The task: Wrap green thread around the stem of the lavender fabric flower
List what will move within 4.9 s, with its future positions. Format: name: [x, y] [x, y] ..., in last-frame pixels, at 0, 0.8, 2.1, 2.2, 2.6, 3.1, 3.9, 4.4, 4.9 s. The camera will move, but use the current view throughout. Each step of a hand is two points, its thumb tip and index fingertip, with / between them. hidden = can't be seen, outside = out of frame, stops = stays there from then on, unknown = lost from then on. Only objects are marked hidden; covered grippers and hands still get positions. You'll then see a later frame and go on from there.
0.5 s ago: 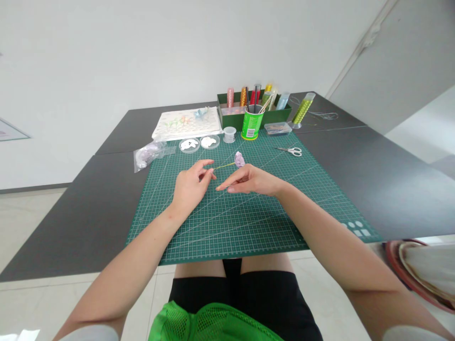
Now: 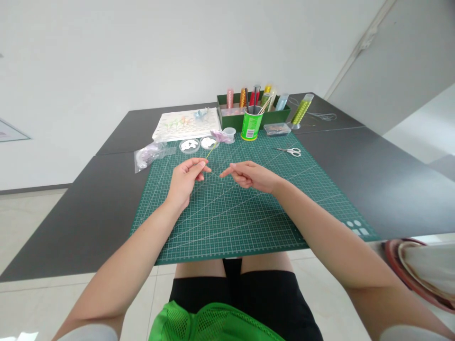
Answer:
lavender fabric flower with green stem: [219, 137] [232, 150] [233, 149] [236, 151] [228, 146] [245, 177] [257, 173] [227, 139] [239, 161]
thin green thread: [215, 172] hidden hidden hidden [214, 175] [224, 171] [224, 172] [212, 178] [221, 172]
left hand: [206, 162]/[208, 163] [216, 171]/[217, 174] [220, 172]/[219, 177] [219, 171]/[218, 176] [211, 167]/[210, 171] [216, 182]/[219, 185] [225, 180]/[222, 185] [202, 159]/[203, 164] [213, 174]/[213, 176]
right hand: [228, 165]/[223, 178] [216, 168]/[216, 172] [218, 166]/[220, 171] [218, 168]/[219, 172] [218, 179]/[215, 183] [233, 162]/[225, 166] [229, 164]/[223, 168] [221, 188]/[216, 190] [234, 170]/[226, 178]

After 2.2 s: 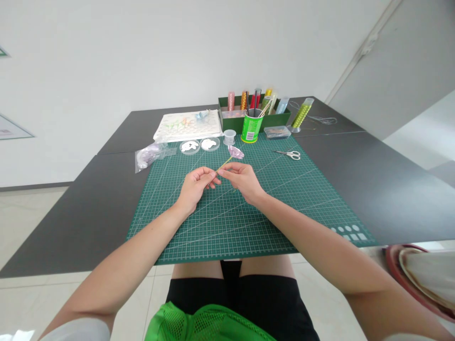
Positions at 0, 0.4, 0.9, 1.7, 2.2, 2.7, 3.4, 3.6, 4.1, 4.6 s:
lavender fabric flower with green stem: [235, 153] [227, 148] [244, 179] [255, 176] [226, 142] [238, 163] [257, 182] [251, 169] [237, 159] [217, 139]
thin green thread: hidden [213, 177] [222, 173] [223, 174] [211, 180] [219, 174] [225, 176] [223, 178] [215, 182] [222, 166]
left hand: [217, 173]/[216, 178] [210, 168]/[209, 173] [215, 184]/[218, 187] [223, 182]/[220, 186] [202, 161]/[202, 166] [212, 175]/[212, 178] [227, 190]/[224, 193] [223, 182]/[219, 184] [212, 175]/[215, 174] [208, 165]/[207, 166]
right hand: [217, 170]/[218, 173] [217, 181]/[213, 185] [231, 164]/[223, 168] [228, 166]/[222, 169] [220, 189]/[215, 191] [232, 172]/[224, 180] [240, 151]/[226, 170] [232, 163]/[227, 182] [226, 185]/[217, 194] [234, 156]/[231, 165]

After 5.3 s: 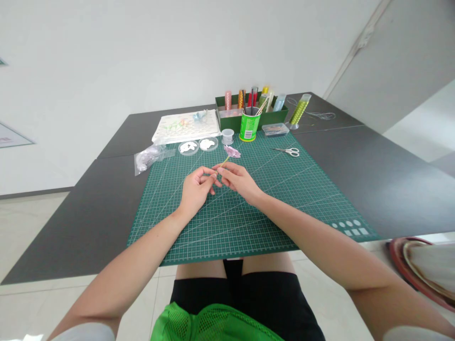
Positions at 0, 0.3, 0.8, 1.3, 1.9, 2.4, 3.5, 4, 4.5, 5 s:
lavender fabric flower with green stem: [232, 152] [234, 154] [236, 151] [233, 150] [233, 150] [222, 142] [264, 182] [220, 138] [233, 159] [260, 193]
thin green thread: [231, 185] [236, 194] hidden hidden hidden [216, 174] [228, 179] [216, 176] [221, 181] [231, 182]
left hand: [218, 174]/[217, 177] [220, 175]/[219, 178] [220, 172]/[220, 178] [225, 178]/[221, 181] [223, 177]/[221, 182] [213, 170]/[212, 174] [231, 194]/[229, 199] [203, 163]/[205, 167] [211, 175]/[212, 179] [229, 197]/[229, 202]
right hand: [215, 169]/[213, 171] [216, 168]/[220, 174] [219, 166]/[223, 173] [217, 169]/[223, 173] [217, 171]/[222, 174] [219, 178]/[222, 181] [238, 149]/[225, 170] [227, 168]/[224, 188] [240, 163]/[229, 187] [246, 146]/[230, 169]

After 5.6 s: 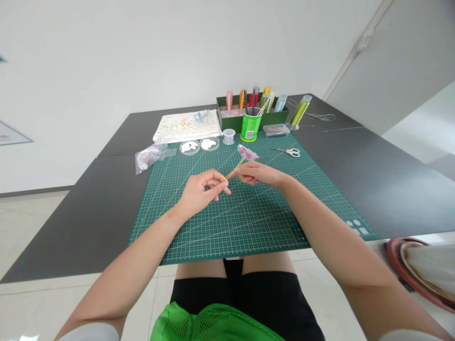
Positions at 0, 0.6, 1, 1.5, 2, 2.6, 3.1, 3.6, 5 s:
lavender fabric flower with green stem: [247, 154] [233, 154] [228, 149] [230, 147] [237, 151] [239, 150] [237, 149] [231, 148] [235, 143]
thin green thread: [228, 182] [222, 183] [228, 171] [240, 181] [250, 201] [251, 201] [251, 201] [218, 176] hidden
left hand: [228, 184]/[225, 187] [215, 175]/[216, 177] [217, 172]/[216, 175] [219, 171]/[218, 174] [223, 175]/[222, 177] [223, 174]/[224, 176] [223, 173]/[221, 178] [216, 171]/[215, 175] [212, 164]/[211, 170]

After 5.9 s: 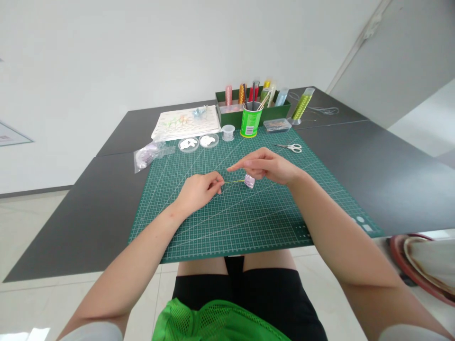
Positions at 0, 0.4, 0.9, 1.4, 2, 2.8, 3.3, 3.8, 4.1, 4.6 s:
lavender fabric flower with green stem: [249, 180] [262, 191] [256, 161] [235, 150] [228, 139] [202, 127] [199, 126] [182, 121] [169, 118] [233, 140]
thin green thread: [226, 177] [230, 177] [224, 179] [219, 182] [220, 168] [216, 164] [212, 182] [213, 172] [204, 168] [235, 190]
left hand: [220, 183]/[222, 187] [231, 193]/[230, 198] [227, 184]/[225, 187] [212, 172]/[213, 172] [213, 164]/[211, 167] [196, 155]/[195, 158] [193, 154]/[192, 157] [180, 148]/[179, 150] [170, 144]/[170, 148] [215, 165]/[212, 168]
right hand: [242, 164]/[230, 172] [241, 158]/[228, 165] [233, 167]/[227, 180] [230, 184]/[222, 195] [232, 160]/[227, 171] [232, 160]/[231, 166] [235, 155]/[240, 159] [229, 163]/[239, 165] [226, 165]/[237, 166] [227, 156]/[224, 163]

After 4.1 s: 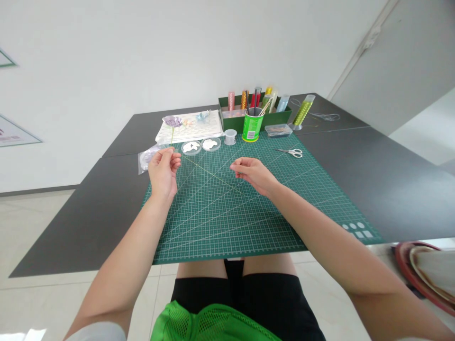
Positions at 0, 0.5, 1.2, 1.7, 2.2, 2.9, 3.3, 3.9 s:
lavender fabric flower with green stem: [173, 122] [233, 144] [234, 146] [225, 143] [249, 178] [272, 190] [233, 140] [235, 161]
thin green thread: [205, 170] [235, 192] [223, 180] [215, 172] [226, 174] [232, 179] [216, 173] [218, 181]
left hand: [173, 147]/[173, 150] [216, 168]/[213, 171] [220, 172]/[218, 176] [211, 168]/[211, 170] [226, 186]/[225, 190] [236, 192]/[232, 195] [209, 166]/[207, 168] [212, 172]/[212, 173]
right hand: [226, 167]/[238, 169] [227, 159]/[225, 166] [218, 167]/[218, 175] [218, 174]/[215, 181] [230, 165]/[223, 167] [230, 166]/[227, 167] [222, 181]/[220, 183] [227, 189]/[221, 190]

